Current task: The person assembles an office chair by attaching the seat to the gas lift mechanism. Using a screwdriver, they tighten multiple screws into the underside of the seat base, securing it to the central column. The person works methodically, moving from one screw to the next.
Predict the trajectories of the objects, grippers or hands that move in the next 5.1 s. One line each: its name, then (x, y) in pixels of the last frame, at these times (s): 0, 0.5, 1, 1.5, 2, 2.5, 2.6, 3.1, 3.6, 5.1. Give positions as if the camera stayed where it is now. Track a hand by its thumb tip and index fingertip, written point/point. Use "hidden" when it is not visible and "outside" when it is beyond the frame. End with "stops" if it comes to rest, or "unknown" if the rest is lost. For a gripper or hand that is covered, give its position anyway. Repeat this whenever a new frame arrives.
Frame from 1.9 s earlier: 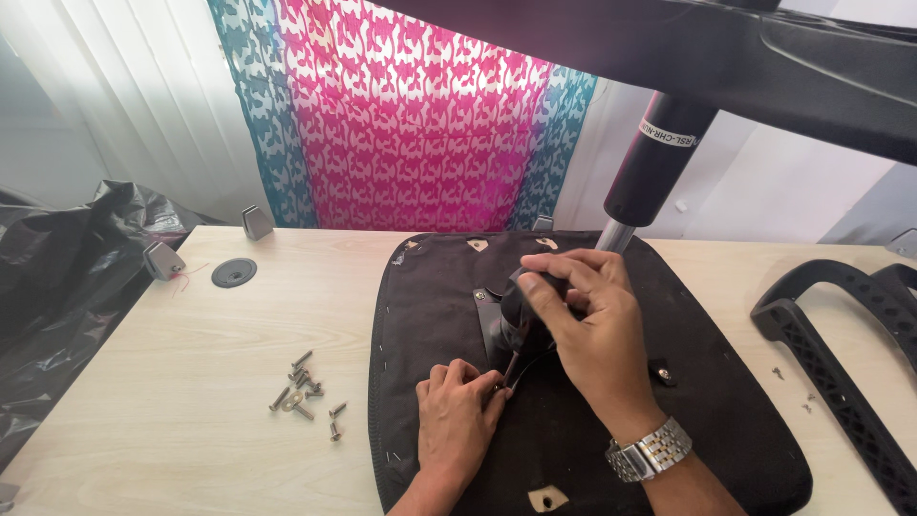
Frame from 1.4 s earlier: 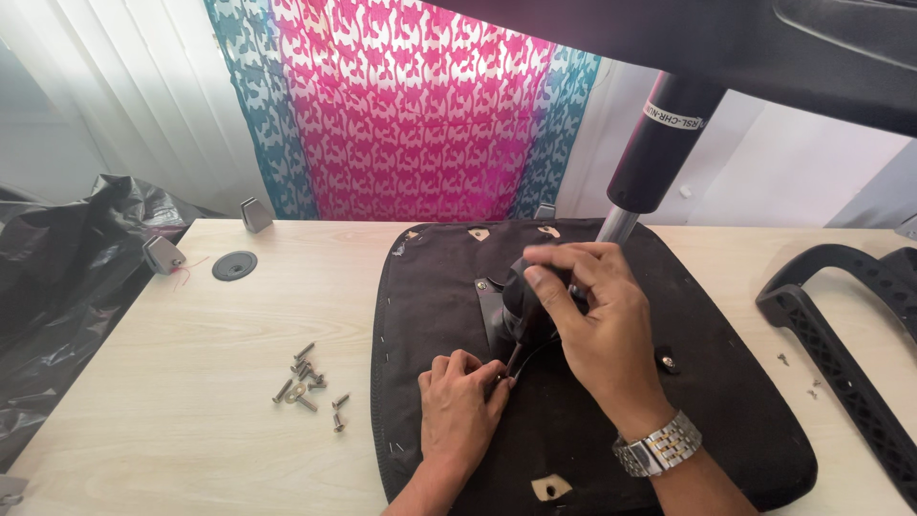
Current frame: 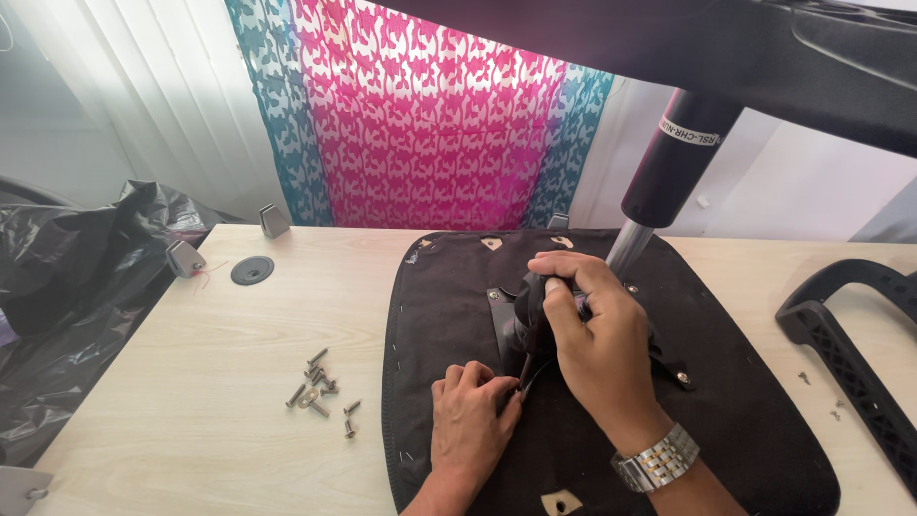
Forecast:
right hand: (553, 280)/(537, 263) (549, 290)/(543, 268) (535, 292)/(544, 270) (546, 282)/(547, 260) (560, 281)/(551, 260) (546, 288)/(556, 257) (538, 294)/(554, 262) (525, 310)/(526, 275) (551, 303)/(550, 266) (536, 292)/(540, 270)

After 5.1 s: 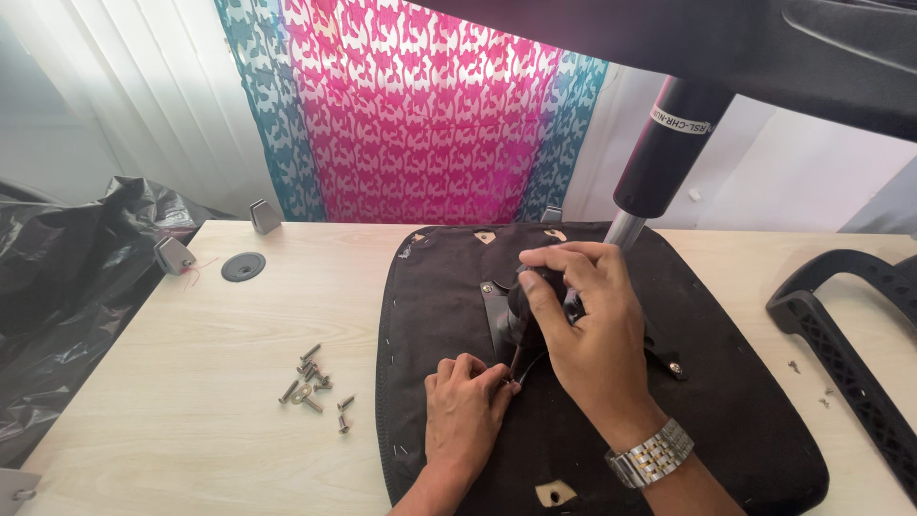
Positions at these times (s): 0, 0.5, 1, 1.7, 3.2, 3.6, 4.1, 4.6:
right hand: (526, 280)/(530, 258) (536, 284)/(525, 256) (548, 281)/(532, 262) (520, 284)/(524, 266) (535, 285)/(527, 263) (527, 288)/(530, 263) (541, 292)/(535, 267) (554, 289)/(546, 270)

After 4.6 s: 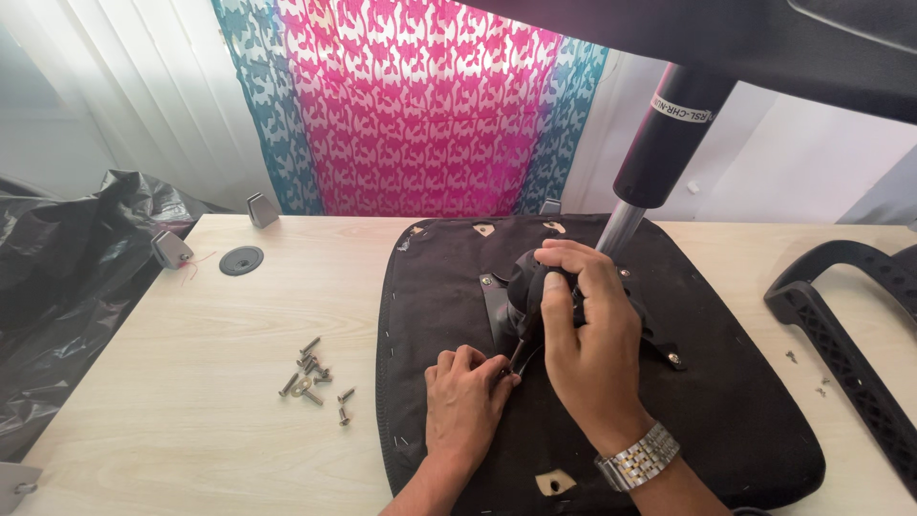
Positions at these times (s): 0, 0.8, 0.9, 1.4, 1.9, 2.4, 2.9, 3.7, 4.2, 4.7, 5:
black-handled screwdriver: (534, 317) (526, 319) (525, 321) (529, 320) (530, 315) (522, 315) (544, 320) (563, 370) (560, 377) (625, 391) (629, 412)
metal screw with washer: (512, 373) (512, 373) (513, 373) (514, 374) (513, 374) (511, 364) (498, 373) (380, 408) (317, 427) (312, 431) (309, 433)
left hand: (516, 377)/(504, 369) (517, 378)/(505, 369) (517, 378)/(506, 368) (516, 379)/(506, 368) (517, 380)/(506, 371) (516, 362)/(506, 363) (500, 368)/(491, 369) (323, 429)/(319, 425) (319, 432)/(307, 414) (353, 407)/(333, 393) (409, 394)/(377, 383)
right hand: (551, 278)/(543, 258) (539, 286)/(527, 254) (534, 287)/(521, 266) (541, 284)/(527, 259) (511, 297)/(517, 266) (518, 295)/(521, 262) (565, 286)/(571, 250) (633, 367)/(635, 364) (621, 370)/(630, 364) (722, 370)/(695, 386) (728, 390)/(695, 401)

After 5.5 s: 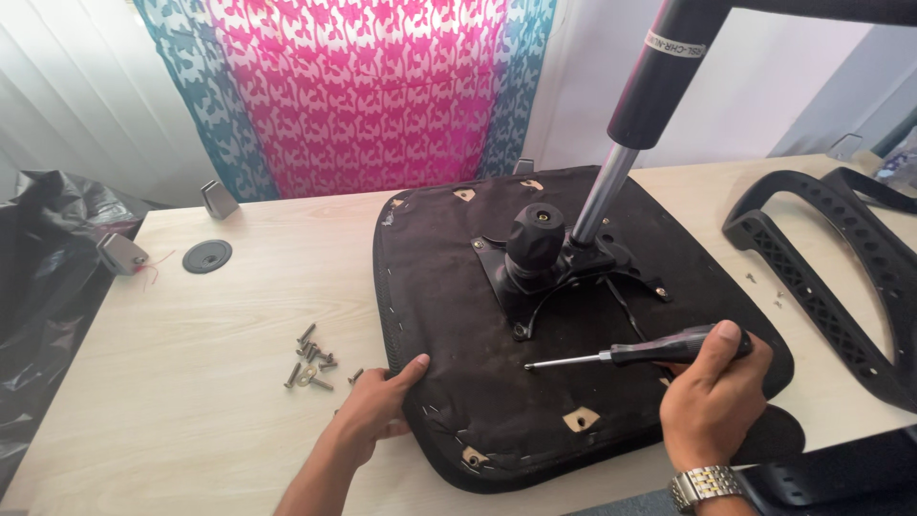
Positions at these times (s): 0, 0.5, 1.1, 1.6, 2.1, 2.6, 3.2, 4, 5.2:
black-handled screwdriver: (639, 353) (686, 351) (705, 346) (629, 241) (527, 210) (511, 203) (512, 207) (513, 204) (510, 198)
black office chair seat with gas lift and base: (570, 307) (582, 313) (585, 317) (581, 323) (576, 311) stops
left hand: (424, 357)/(410, 388) (462, 411)/(435, 439) (487, 433)/(443, 458) (502, 405)/(460, 323) (509, 351)/(477, 270) (511, 355)/(482, 275) unknown
right hand: (726, 327)/(720, 344) (780, 305)/(760, 322) (795, 296)/(771, 309) (673, 216)/(674, 197) (537, 167)/(558, 153) (515, 166)/(516, 138) (511, 172)/(514, 143) (517, 126)/(518, 167) (508, 131)/(498, 133)

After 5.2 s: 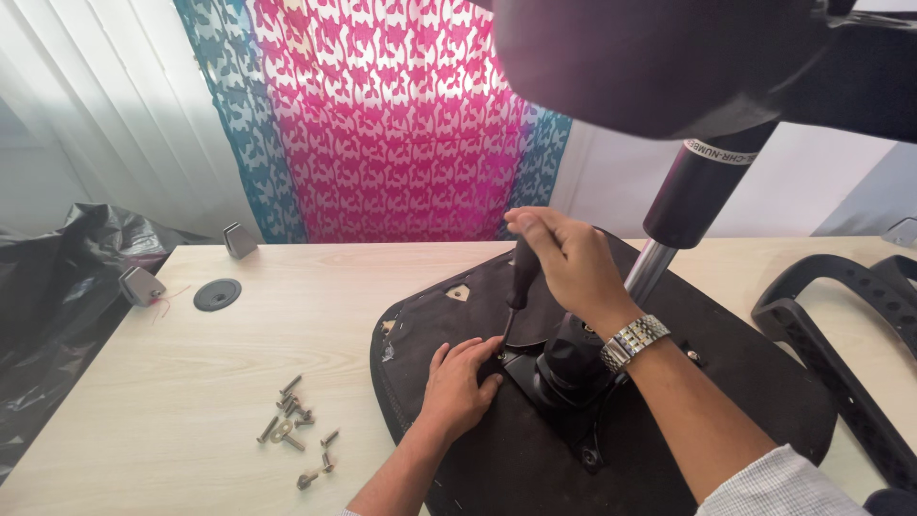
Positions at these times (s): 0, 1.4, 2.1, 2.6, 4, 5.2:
black-handled screwdriver: (520, 282) (516, 295) (519, 299) (523, 304) (542, 312) (528, 302)
left hand: (497, 379)/(497, 338) (506, 396)/(494, 338) (508, 403)/(492, 345) (512, 414)/(490, 348) (503, 397)/(493, 346) (505, 397)/(490, 347)
right hand: (521, 217)/(513, 215) (518, 252)/(522, 232) (527, 249)/(518, 235) (519, 266)/(523, 242) (550, 263)/(546, 246) (542, 249)/(536, 235)

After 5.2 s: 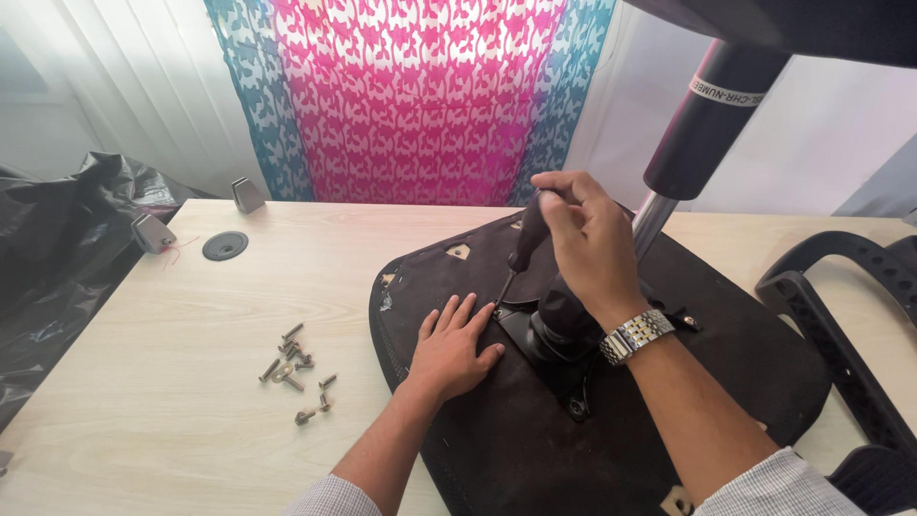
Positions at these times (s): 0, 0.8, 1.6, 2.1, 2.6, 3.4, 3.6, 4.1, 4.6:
right hand: (541, 192)/(537, 178) (547, 192)/(541, 177) (542, 198)/(533, 177) (539, 190)/(530, 178) (520, 206)/(526, 190) (536, 200)/(539, 180) (530, 203)/(541, 169) (540, 197)/(534, 182) (544, 203)/(534, 191)

